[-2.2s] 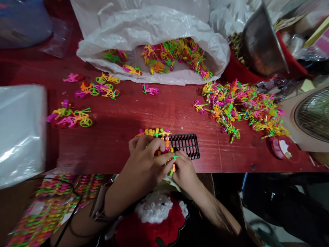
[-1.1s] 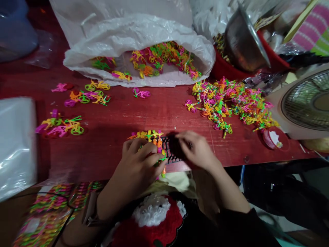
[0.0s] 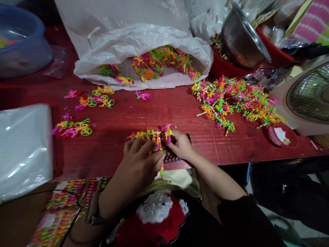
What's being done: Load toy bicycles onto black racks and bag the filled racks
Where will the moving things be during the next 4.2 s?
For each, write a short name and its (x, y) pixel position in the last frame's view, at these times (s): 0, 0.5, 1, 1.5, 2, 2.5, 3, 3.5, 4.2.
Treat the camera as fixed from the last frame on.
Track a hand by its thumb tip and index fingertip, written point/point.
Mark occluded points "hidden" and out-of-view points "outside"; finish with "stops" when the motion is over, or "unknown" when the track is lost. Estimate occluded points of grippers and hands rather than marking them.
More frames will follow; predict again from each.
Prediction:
black plastic rack: (161, 148) (160, 149) (163, 151) (162, 148) (161, 146) (160, 143) (159, 142) (160, 142) (156, 155)
green and orange toy bicycle: (162, 167) (161, 168) (161, 165) (160, 161) (161, 160) (161, 157) hidden hidden hidden
pink and yellow toy bicycle: (167, 134) (163, 140) (163, 141) (161, 137) (160, 134) (159, 132) (158, 131) (158, 131) (154, 144)
orange and yellow toy bicycle: (207, 112) (207, 112) (207, 111) (197, 131) (183, 154) (169, 154) (169, 159) (167, 160) (159, 185)
left hand: (161, 157)/(163, 157) (159, 157)/(162, 156) (160, 158)/(161, 155) (156, 150)/(158, 144) (158, 151)/(162, 144) (157, 151)/(161, 143) (168, 149)/(168, 148) (164, 148)/(163, 151) (157, 162)/(151, 165)
right hand: (164, 141)/(162, 139) (164, 143)/(159, 141) (202, 112)/(203, 108) (196, 136)/(199, 133) (167, 155)/(168, 151) (163, 153)/(165, 156) (165, 153)/(164, 155) (164, 154)/(161, 154) (213, 134)/(218, 135)

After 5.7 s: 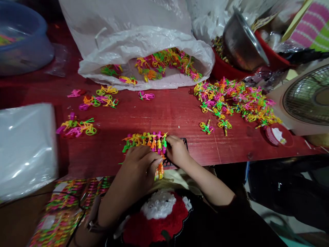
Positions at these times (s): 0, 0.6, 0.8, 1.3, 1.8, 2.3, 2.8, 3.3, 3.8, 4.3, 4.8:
black plastic rack: (157, 152) (159, 156) (160, 156) (162, 158) (161, 153) (161, 148) (160, 145) (161, 144) (160, 154) (158, 156) (155, 154)
orange and yellow toy bicycle: (161, 169) (160, 169) (161, 168) (162, 171) (163, 165) (165, 162) hidden hidden hidden hidden hidden
green and yellow toy bicycle: (206, 127) (206, 127) (206, 127) (207, 127) (200, 135) (170, 159) (171, 155) (168, 160) (167, 167) (166, 170) (166, 171)
yellow and green toy bicycle: (224, 125) (224, 125) (224, 125) (224, 125) (224, 125) (224, 125) (224, 125) (224, 125) (226, 126) (174, 139) (167, 142)
left hand: (158, 160)/(160, 163) (167, 136)/(164, 140) (167, 136)/(164, 140) (163, 147)/(164, 140) (158, 145)/(161, 130) (159, 143)/(161, 130) (170, 155)/(172, 144) (170, 148)/(167, 152) (166, 159)/(165, 158) (165, 162)/(164, 164) (164, 162)/(164, 164)
right hand: (167, 146)/(162, 145) (165, 145)/(162, 145) (164, 145)/(160, 145) (213, 128)/(205, 124) (193, 144)/(192, 142) (168, 159)/(164, 159) (167, 155)/(165, 158) (169, 155)/(162, 155) (226, 128)/(230, 131) (167, 146)/(166, 143) (168, 144)/(162, 146)

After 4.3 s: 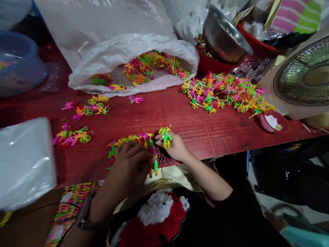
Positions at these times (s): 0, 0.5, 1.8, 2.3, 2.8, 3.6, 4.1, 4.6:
black plastic rack: (146, 153) (143, 151) (146, 148) (150, 145) (150, 144) (149, 143) (149, 142) (147, 147)
green and yellow toy bicycle: (156, 166) (153, 165) (153, 162) (158, 158) (160, 158) hidden hidden hidden
yellow and green toy bicycle: (165, 137) (158, 140) (154, 137) (156, 135) (157, 134) (157, 133) (156, 133) (155, 136)
yellow and green toy bicycle: hidden hidden (204, 114) (191, 136) (179, 143) (164, 152) (162, 156) (159, 159)
green, yellow and pink toy bicycle: hidden hidden (193, 106) (188, 114) stops
pink toy bicycle: hidden hidden (200, 102) (197, 112) stops
left hand: (153, 158)/(153, 160) (152, 158)/(153, 160) (152, 151)/(153, 150) (154, 148)/(153, 147) (157, 148)/(156, 145) (160, 149)/(159, 143) (161, 146)/(160, 148) (158, 150)/(157, 153)
right hand: (157, 143)/(156, 140) (159, 142)/(154, 144) (201, 116)/(201, 112) (202, 133)/(194, 128) (169, 153)/(176, 149) (166, 155)/(161, 155) (165, 155)/(158, 154) (189, 121)/(188, 120)

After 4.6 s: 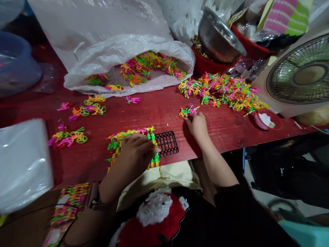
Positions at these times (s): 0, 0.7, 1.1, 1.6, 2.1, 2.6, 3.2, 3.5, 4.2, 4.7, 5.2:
green, yellow and pink toy bicycle: (185, 113) (182, 115) (170, 130) (158, 142) (155, 140) (155, 134) (155, 132) (154, 131) (155, 131) stops
pink toy bicycle: (193, 110) (188, 119) (189, 120) (189, 120) (189, 120) (185, 131) (164, 150) (163, 151) (162, 150) (168, 147) (163, 149)
left hand: (156, 150)/(155, 153) (158, 161)/(155, 157) (157, 162)/(154, 156) (158, 162)/(154, 156) (156, 159)/(153, 156) (155, 150)/(154, 149) (157, 150)/(156, 145) stops
right hand: (186, 120)/(185, 120) (181, 123)/(180, 121) (161, 137)/(162, 135) (162, 146)/(155, 145) (170, 135)/(167, 132) (179, 136)/(179, 133) (161, 156)/(159, 153) (159, 156)/(158, 154) (160, 156)/(158, 154) (163, 151)/(161, 148) (162, 154)/(157, 149)

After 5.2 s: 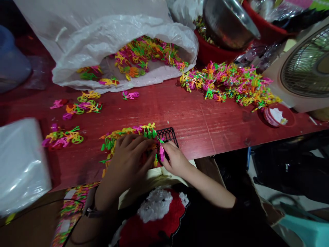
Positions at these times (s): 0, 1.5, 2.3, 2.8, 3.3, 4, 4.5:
black plastic rack: (142, 145) (141, 146) (141, 152) (140, 153) (136, 153) (134, 150) (137, 145)
pink toy bicycle: (161, 151) (160, 158) (158, 170) (157, 168) (152, 170) (153, 164) (154, 156)
green and yellow toy bicycle: hidden (210, 92) (199, 103) (164, 143) (157, 142) (149, 139) (156, 131)
orange, yellow and pink toy bicycle: hidden hidden hidden (200, 96) (200, 96) (193, 106) (183, 127)
left hand: (155, 151)/(156, 144) (157, 148)/(155, 154) (156, 159)/(158, 159) (153, 155)/(153, 152) (156, 158)/(157, 152) (156, 147)/(155, 146) (157, 142)/(155, 141)
right hand: (161, 155)/(156, 150) (161, 156)/(157, 156) (203, 108)/(202, 110) (163, 144)/(157, 142) (163, 146)/(158, 146) (191, 111)/(191, 110) (180, 133)/(181, 132)

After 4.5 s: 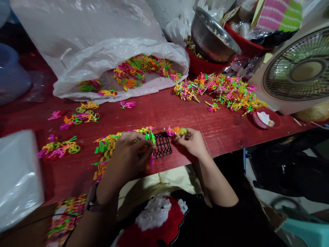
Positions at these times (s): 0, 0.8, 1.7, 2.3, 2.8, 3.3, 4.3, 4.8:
black plastic rack: (135, 150) (133, 150) (129, 155) (128, 155) (129, 155) (129, 155) (130, 151) (126, 151)
green and yellow toy bicycle: (152, 135) (150, 131) (147, 137) (143, 138) (145, 141) hidden hidden hidden
orange, yellow and pink toy bicycle: (177, 132) (159, 156) (149, 167) (146, 167) (147, 168) (150, 167) (152, 161) (147, 157)
yellow and orange toy bicycle: hidden hidden (172, 119) (157, 145) (153, 145) (152, 142) (151, 136) (150, 136)
orange and pink toy bicycle: (213, 107) (213, 107) (213, 107) (213, 107) (213, 107) (211, 104) (163, 151) (158, 156)
left hand: (154, 147)/(152, 147) (158, 147)/(158, 149) (149, 159)/(154, 153) (150, 158)/(150, 159) (152, 157)/(149, 161) (152, 153)/(149, 156) (151, 149)/(152, 149) (147, 150)/(148, 153)
right hand: (176, 138)/(177, 137) (163, 158)/(153, 154) (168, 126)/(167, 125) (156, 146)/(156, 148) (154, 145)/(154, 147) (206, 104)/(204, 105) (156, 155)/(155, 155) (161, 157)/(158, 160)

